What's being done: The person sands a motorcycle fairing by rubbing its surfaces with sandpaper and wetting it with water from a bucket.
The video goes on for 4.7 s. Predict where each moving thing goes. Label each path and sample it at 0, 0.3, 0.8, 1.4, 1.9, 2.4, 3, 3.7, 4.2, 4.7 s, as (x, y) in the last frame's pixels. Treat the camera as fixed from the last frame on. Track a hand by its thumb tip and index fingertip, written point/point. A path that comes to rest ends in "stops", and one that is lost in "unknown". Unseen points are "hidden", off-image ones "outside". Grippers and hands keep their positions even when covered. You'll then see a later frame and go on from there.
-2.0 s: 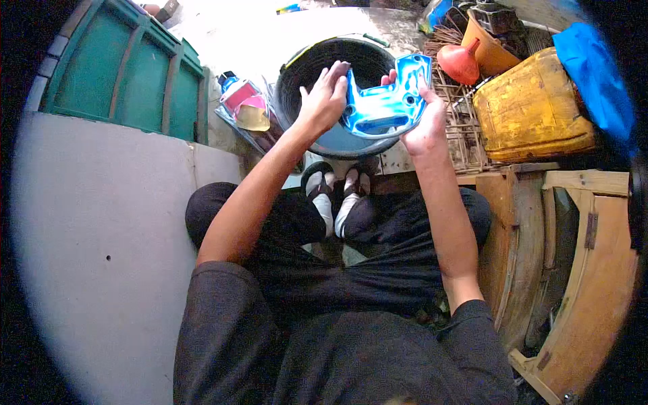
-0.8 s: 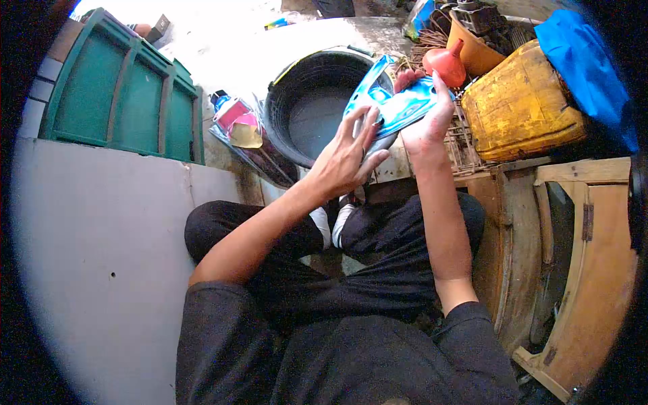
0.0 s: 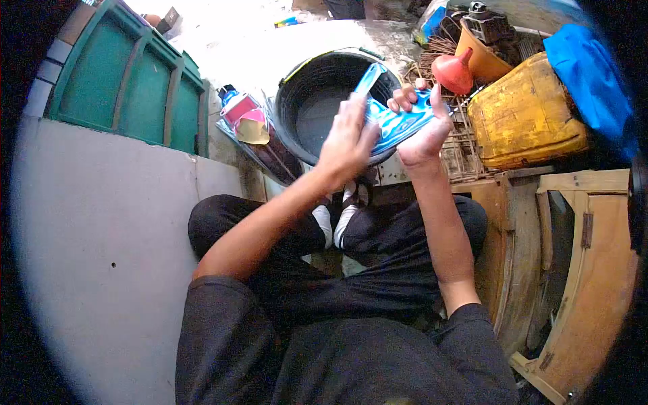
blue motorcycle fairing: (390, 119) (393, 121) (388, 117) (396, 117) (395, 117) (390, 117) (387, 114) (394, 117) (398, 119) (405, 118)
reddish-brown sandpaper: hidden hidden hidden hidden hidden hidden (396, 156) hidden hidden (381, 123)
left hand: (375, 121)/(367, 102) (384, 137)/(379, 112) (374, 123)/(363, 99) (392, 145)/(385, 107) (384, 129)/(374, 97) (379, 127)/(381, 99) (397, 180)/(415, 164) (382, 132)/(381, 91) (385, 142)/(392, 106) (388, 159)/(403, 127)
right hand: (443, 84)/(424, 87) (448, 88)/(429, 90) (458, 86)/(433, 84) (469, 89)/(442, 86) (466, 89)/(441, 85) (467, 89)/(443, 85) (471, 87)/(447, 82) (480, 86)/(456, 83) stops

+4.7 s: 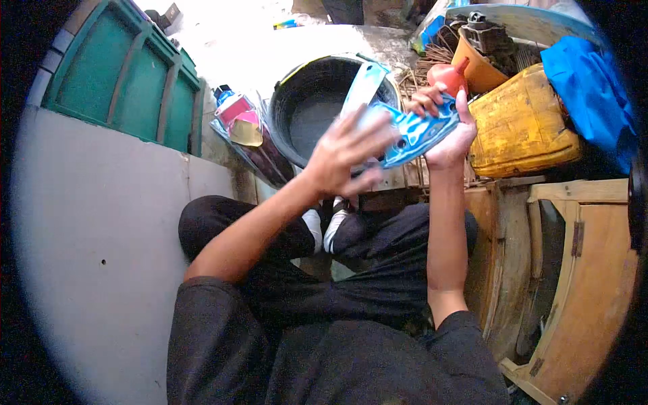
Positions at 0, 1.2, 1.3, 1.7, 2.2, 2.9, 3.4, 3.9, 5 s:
reddish-brown sandpaper: (375, 130) (381, 136) (382, 137) (386, 141) (386, 140) (381, 132) (381, 137) (371, 136) hidden
left hand: (380, 165)/(397, 134) (387, 182)/(408, 150) (383, 141)/(391, 106) (391, 188)/(413, 156) (390, 183)/(413, 153) (388, 171)/(397, 136) (390, 178)/(405, 149) (381, 155)/(390, 134) (358, 104)/(366, 88)
right hand: (470, 93)/(447, 90) (468, 91)/(449, 90) (469, 91)/(448, 89) (466, 90)/(447, 90) (464, 88)/(445, 90) (467, 91)/(449, 91) (472, 97)/(453, 95) (462, 103)/(448, 108) (472, 106)/(454, 107)

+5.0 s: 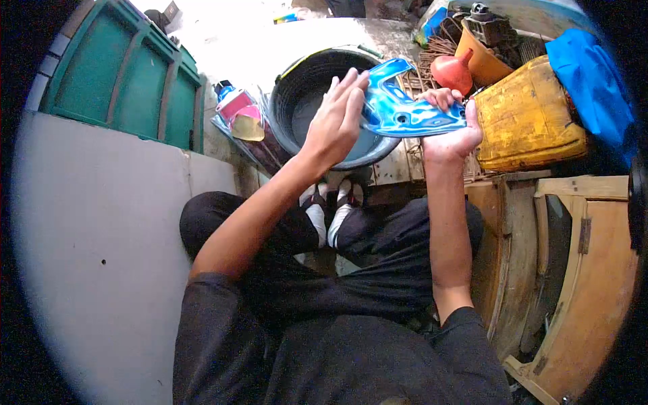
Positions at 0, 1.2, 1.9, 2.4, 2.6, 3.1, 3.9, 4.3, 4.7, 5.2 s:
blue motorcycle fairing: (393, 109) (388, 120) (385, 100) (378, 67) (400, 120) (409, 124) (409, 126) (410, 121) (405, 119) (393, 116)
reddish-brown sandpaper: hidden hidden (400, 139) (393, 134) (391, 132) (384, 127) hidden hidden hidden hidden
left hand: (359, 95)/(368, 79) (367, 92)/(350, 55) (406, 170)/(418, 128) (339, 78)/(356, 58) (380, 127)/(400, 111) (387, 139)/(410, 119) (392, 150)/(409, 119) (401, 175)/(423, 148) (405, 189)/(427, 167) (374, 144)/(407, 118)
right hand: (477, 98)/(459, 98) (484, 87)/(455, 78) (478, 96)/(456, 87) (485, 85)/(448, 65) (431, 71)/(399, 67) (435, 74)/(413, 72) (452, 95)/(432, 84) (457, 99)/(442, 92) (458, 104)/(440, 96) (424, 85)/(421, 97)

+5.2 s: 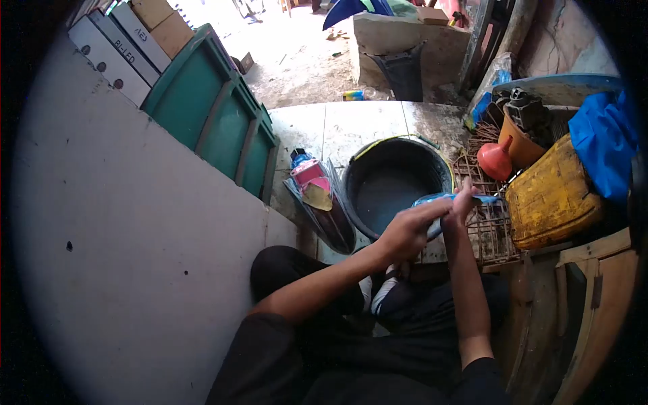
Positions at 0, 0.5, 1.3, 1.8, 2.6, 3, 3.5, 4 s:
blue motorcycle fairing: (443, 202) (399, 180) hidden hidden (401, 170) (432, 155) (434, 157) (422, 162)
reddish-brown sandpaper: hidden (381, 158) hidden hidden (411, 194) (411, 181) (392, 162) (383, 155)
left hand: (428, 228)/(455, 209) (380, 172)/(388, 154) (360, 195)/(353, 200) (368, 185)/(362, 186) (414, 203)/(420, 195) (410, 186)/(418, 177) (397, 163)/(394, 153) (392, 155)/(388, 147)
right hand: (470, 175)/(467, 186) (409, 169)/(429, 168) (403, 202)/(418, 196) (398, 188)/(411, 194) (406, 155)/(387, 163) (422, 159)/(423, 156) (429, 163)/(427, 168) (420, 180)/(420, 178)

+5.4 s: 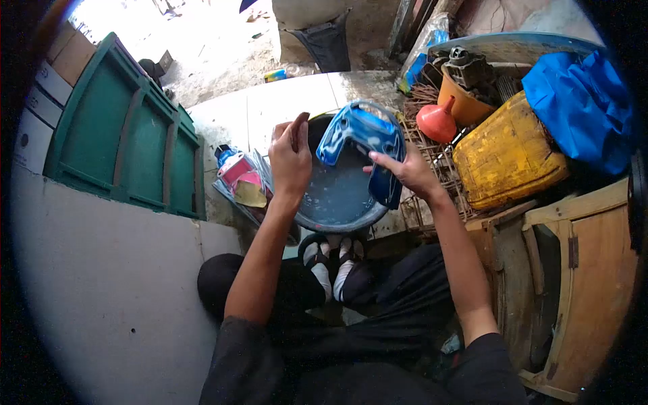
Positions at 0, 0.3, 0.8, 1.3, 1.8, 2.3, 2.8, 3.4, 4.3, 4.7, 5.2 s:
blue motorcycle fairing: (367, 137) (362, 146) (359, 143) (367, 160) (369, 160) (369, 162) (362, 162) (361, 168) stops
reddish-brown sandpaper: (299, 129) (324, 140) (374, 154) (338, 133) (344, 149) (348, 152) (324, 145) (339, 153) (327, 149) (351, 159) (352, 153)
left hand: (306, 126)/(306, 118) (325, 134)/(327, 122) (376, 178)/(381, 153) (351, 156)/(349, 129) (350, 152)/(353, 136) (358, 158)/(353, 141) (340, 145)/(338, 135) (348, 154)/(346, 146) (337, 148)/(335, 143) (350, 158)/(347, 156) (349, 154)/(350, 149)
right hand: (371, 156)/(368, 144) (370, 145)/(360, 145) (411, 143)/(372, 138) (405, 141)/(362, 153) (362, 169)/(358, 168) (360, 175)/(358, 164) (352, 180)/(353, 171) (349, 182)/(350, 176) (347, 185)/(348, 174) (348, 184)/(348, 173) (346, 179)/(348, 174)

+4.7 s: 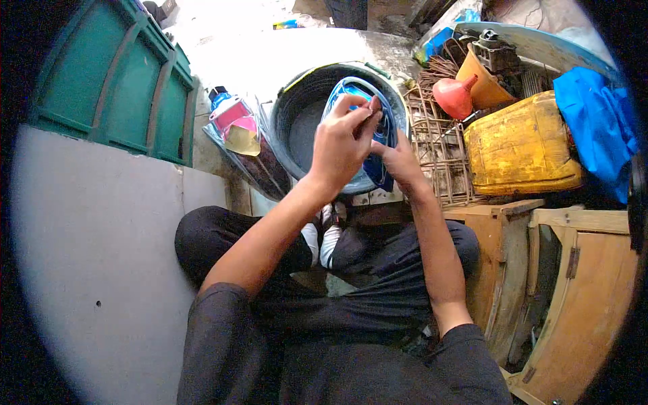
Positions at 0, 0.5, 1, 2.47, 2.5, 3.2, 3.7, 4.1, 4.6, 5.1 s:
blue motorcycle fairing: (379, 127) (376, 122) (381, 118) (387, 124) (382, 124) (383, 131) (382, 142) (384, 140) (375, 135) (375, 136)
reddish-brown sandpaper: (371, 111) (374, 105) (364, 91) (377, 102) (361, 90) (369, 93) (387, 122) (381, 109) (360, 95) (376, 113)
left hand: (370, 109)/(366, 107) (371, 105)/(372, 100) (370, 103)/(368, 91) (359, 123)/(367, 107) (352, 115)/(359, 99) (366, 118)/(371, 97) (378, 136)/(385, 120) (373, 132)/(386, 117) (367, 123)/(375, 103) (374, 128)/(375, 114)
right hand: (360, 140)/(361, 128) (360, 134)/(362, 128) (366, 131)/(366, 124) (373, 135)/(373, 128) (371, 137)/(371, 130) (365, 146)/(365, 128) (369, 149)/(364, 125) (364, 151)/(363, 132) stops

